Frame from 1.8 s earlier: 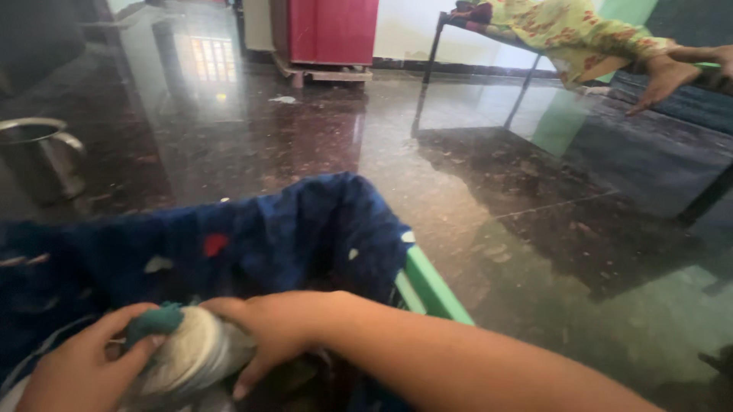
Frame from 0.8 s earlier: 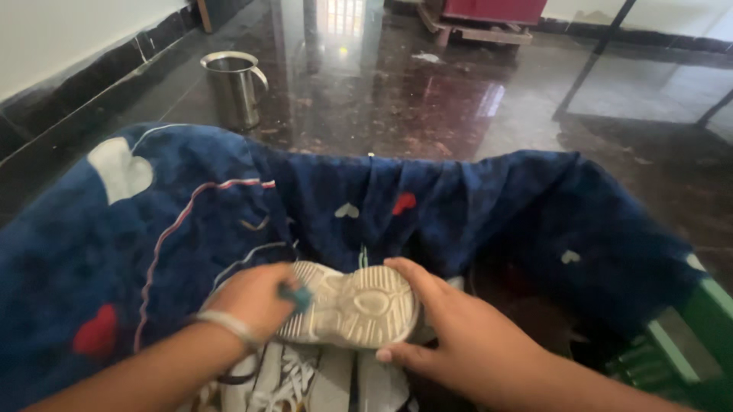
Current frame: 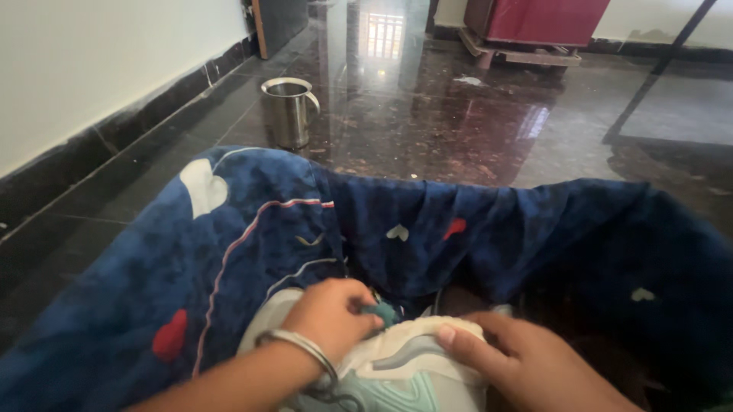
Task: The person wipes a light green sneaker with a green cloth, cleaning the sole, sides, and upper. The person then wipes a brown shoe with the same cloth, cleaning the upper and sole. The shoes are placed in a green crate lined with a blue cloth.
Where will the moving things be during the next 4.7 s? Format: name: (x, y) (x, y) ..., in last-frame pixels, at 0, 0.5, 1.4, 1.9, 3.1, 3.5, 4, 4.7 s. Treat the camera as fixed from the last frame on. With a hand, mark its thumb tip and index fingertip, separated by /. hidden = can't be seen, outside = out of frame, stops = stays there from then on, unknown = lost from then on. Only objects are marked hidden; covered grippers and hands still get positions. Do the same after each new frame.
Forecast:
light green sneaker: (389, 372) (400, 369) (381, 370) (373, 384) (379, 394) stops
green cleaning cloth: (380, 314) (391, 329) (324, 302) (343, 325) (364, 339) (365, 344) (366, 353) (388, 362)
left hand: (380, 319)/(373, 304) (379, 336)/(381, 319) (317, 302)/(320, 295) (340, 322)/(335, 307) (352, 352)/(359, 334) (356, 361)/(366, 341) (362, 362)/(370, 348) (372, 371)/(379, 351)
right hand: (446, 337)/(453, 339) (452, 372)/(436, 305) (463, 409)/(424, 328) outside/(422, 359) outside/(419, 355) outside/(431, 363) (459, 409)/(439, 361) outside/(414, 352)

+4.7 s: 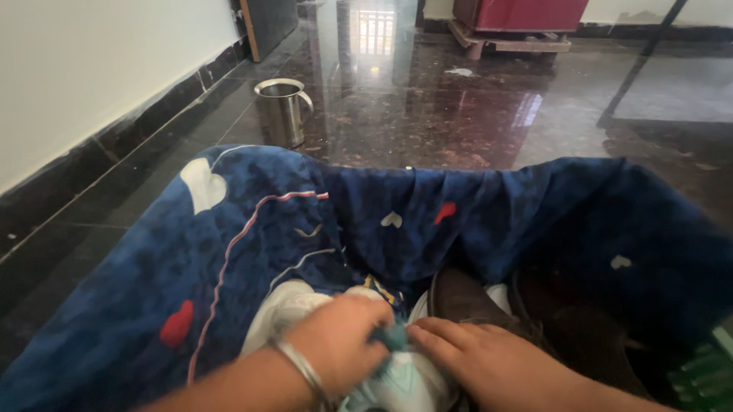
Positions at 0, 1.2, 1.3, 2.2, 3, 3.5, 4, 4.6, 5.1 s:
light green sneaker: (384, 372) (374, 349) (378, 354) (392, 348) (397, 354) (398, 340) (395, 355) stops
green cleaning cloth: (391, 336) (344, 287) (356, 296) (358, 303) (360, 311) (459, 406) (353, 306) (373, 317) (364, 312)
left hand: (375, 345)/(382, 327) (332, 298)/(337, 286) (348, 310)/(354, 295) (357, 311)/(360, 292) (346, 317)/(362, 308) (425, 403)/(454, 394) (337, 313)/(349, 300) (360, 330)/(369, 312) (359, 330)/(354, 310)
right hand: (457, 385)/(415, 329) (432, 331)/(439, 329) (435, 358)/(428, 319) (422, 356)/(411, 337) (466, 377)/(442, 360) (457, 378)/(434, 364) (463, 377)/(447, 360) (466, 375)/(449, 354) (461, 378)/(443, 356)

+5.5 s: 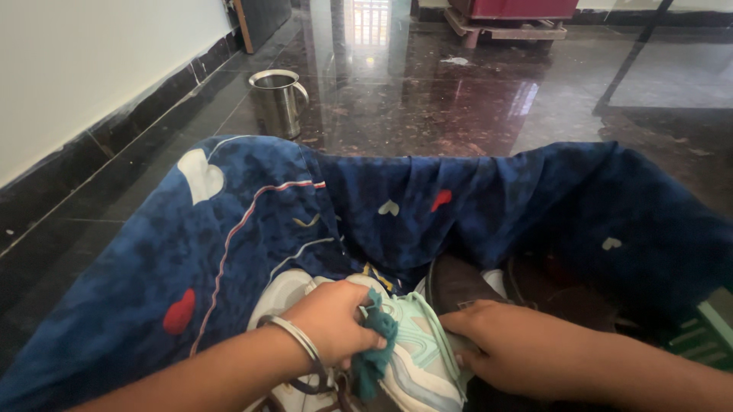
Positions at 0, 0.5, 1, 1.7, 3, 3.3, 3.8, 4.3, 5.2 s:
light green sneaker: (405, 346) (405, 346) (402, 346) (396, 334) (365, 353) (380, 355) (348, 376) (381, 341) (388, 345)
green cleaning cloth: (376, 339) (379, 318) (395, 335) (407, 355) (379, 269) (395, 317) (414, 380) (409, 360) (400, 337)
left hand: (380, 344)/(375, 332) (377, 338)/(378, 321) (395, 360)/(382, 344) (398, 358)/(398, 344) (386, 260)/(376, 256) (392, 323)/(386, 312) (406, 389)/(395, 372) (410, 368)/(403, 347) (398, 355)/(403, 333)
right hand: (458, 364)/(445, 340) (456, 360)/(442, 342) (456, 361)/(438, 334) (455, 360)/(442, 339) (433, 363)/(410, 309) (425, 362)/(413, 313) (449, 407)/(409, 330) (445, 392)/(441, 325) outside/(426, 327)

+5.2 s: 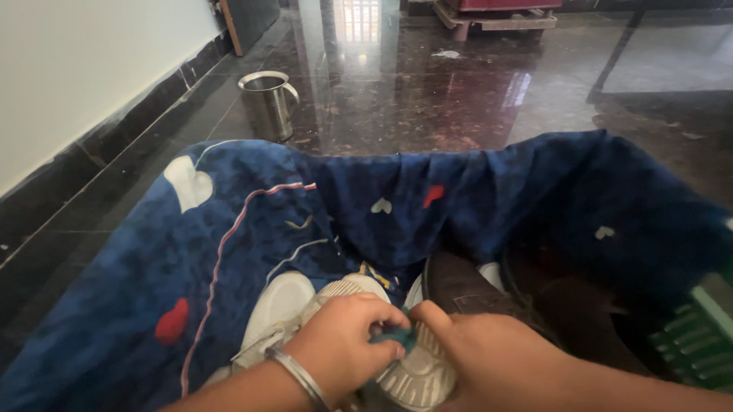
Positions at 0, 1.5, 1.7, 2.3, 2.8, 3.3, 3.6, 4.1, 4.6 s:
green cleaning cloth: (395, 336) (363, 339) (368, 354) (363, 343) (380, 353) (407, 352) (403, 344) (372, 319) (393, 318)
left hand: (394, 355)/(398, 332) (361, 340)/(359, 324) (367, 348)/(362, 332) (351, 343)/(349, 335) (383, 342)/(385, 330) (393, 349)/(401, 333) (383, 337)/(390, 327) (355, 307)/(366, 284) (400, 345)/(407, 316)
right hand: (443, 411)/(422, 326) outside/(414, 324) outside/(415, 327) outside/(414, 324) outside/(413, 326) (451, 402)/(419, 323) (436, 408)/(419, 326) outside/(415, 321) outside/(416, 319)

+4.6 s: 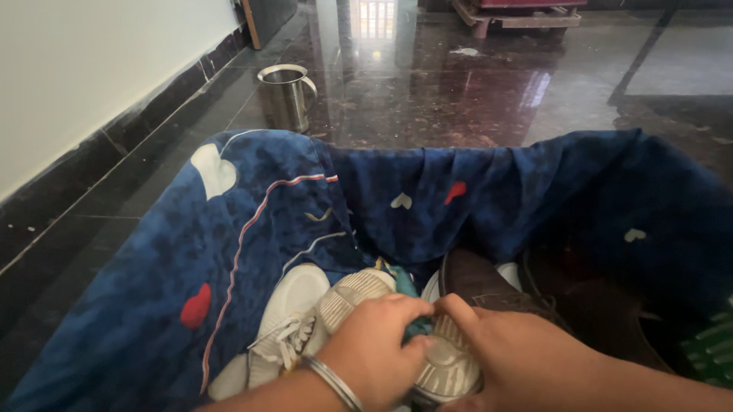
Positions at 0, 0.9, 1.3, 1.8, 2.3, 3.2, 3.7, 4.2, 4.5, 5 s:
light green sneaker: (399, 335) (400, 332) (400, 334) (397, 338) (405, 333) (413, 327) (411, 338) (403, 332) (393, 333) (414, 177)
green cleaning cloth: (412, 311) (424, 305) (374, 291) (387, 238) (397, 299) (390, 319) (390, 320) (376, 309) (360, 304) (397, 130)
left hand: (420, 338)/(427, 311) (400, 330)/(410, 314) (356, 304)/(363, 288) (366, 278)/(365, 257) (372, 323)/(385, 314) (378, 330)/(391, 317) (368, 334)/(381, 321) (351, 320)/(385, 295) (352, 295)/(361, 279) (506, 210)/(402, 152)
right hand: outside/(435, 314) (481, 371)/(444, 309) (470, 365)/(442, 313) (473, 370)/(438, 311) (472, 380)/(440, 313) (474, 379)/(434, 313) (525, 389)/(545, 378) (472, 319)/(462, 288) (436, 369)/(405, 331) (517, 107)/(471, 162)

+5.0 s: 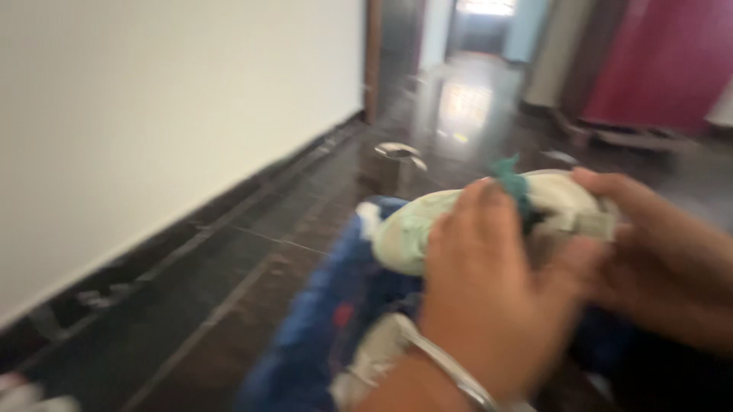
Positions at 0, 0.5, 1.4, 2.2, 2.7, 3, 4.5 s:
light green sneaker: (498, 223) (255, 347) outside outside hidden hidden hidden
green cleaning cloth: (511, 189) (238, 259) hidden (96, 281) (380, 299) (437, 285) (427, 317)
brown leather shoe: hidden hidden hidden hidden (466, 359) (526, 353) (481, 349)
left hand: (588, 250)/(508, 203) (278, 362)/(236, 300) outside (112, 302)/(90, 294) (400, 296)/(380, 282) (421, 290)/(430, 273) (421, 318)/(418, 309)
right hand: (588, 183)/(541, 220) (338, 283)/(346, 348) (262, 299)/(280, 274) (498, 242)/(492, 233) (483, 353)/(525, 363) (537, 399)/(588, 402) (513, 377)/(514, 376)

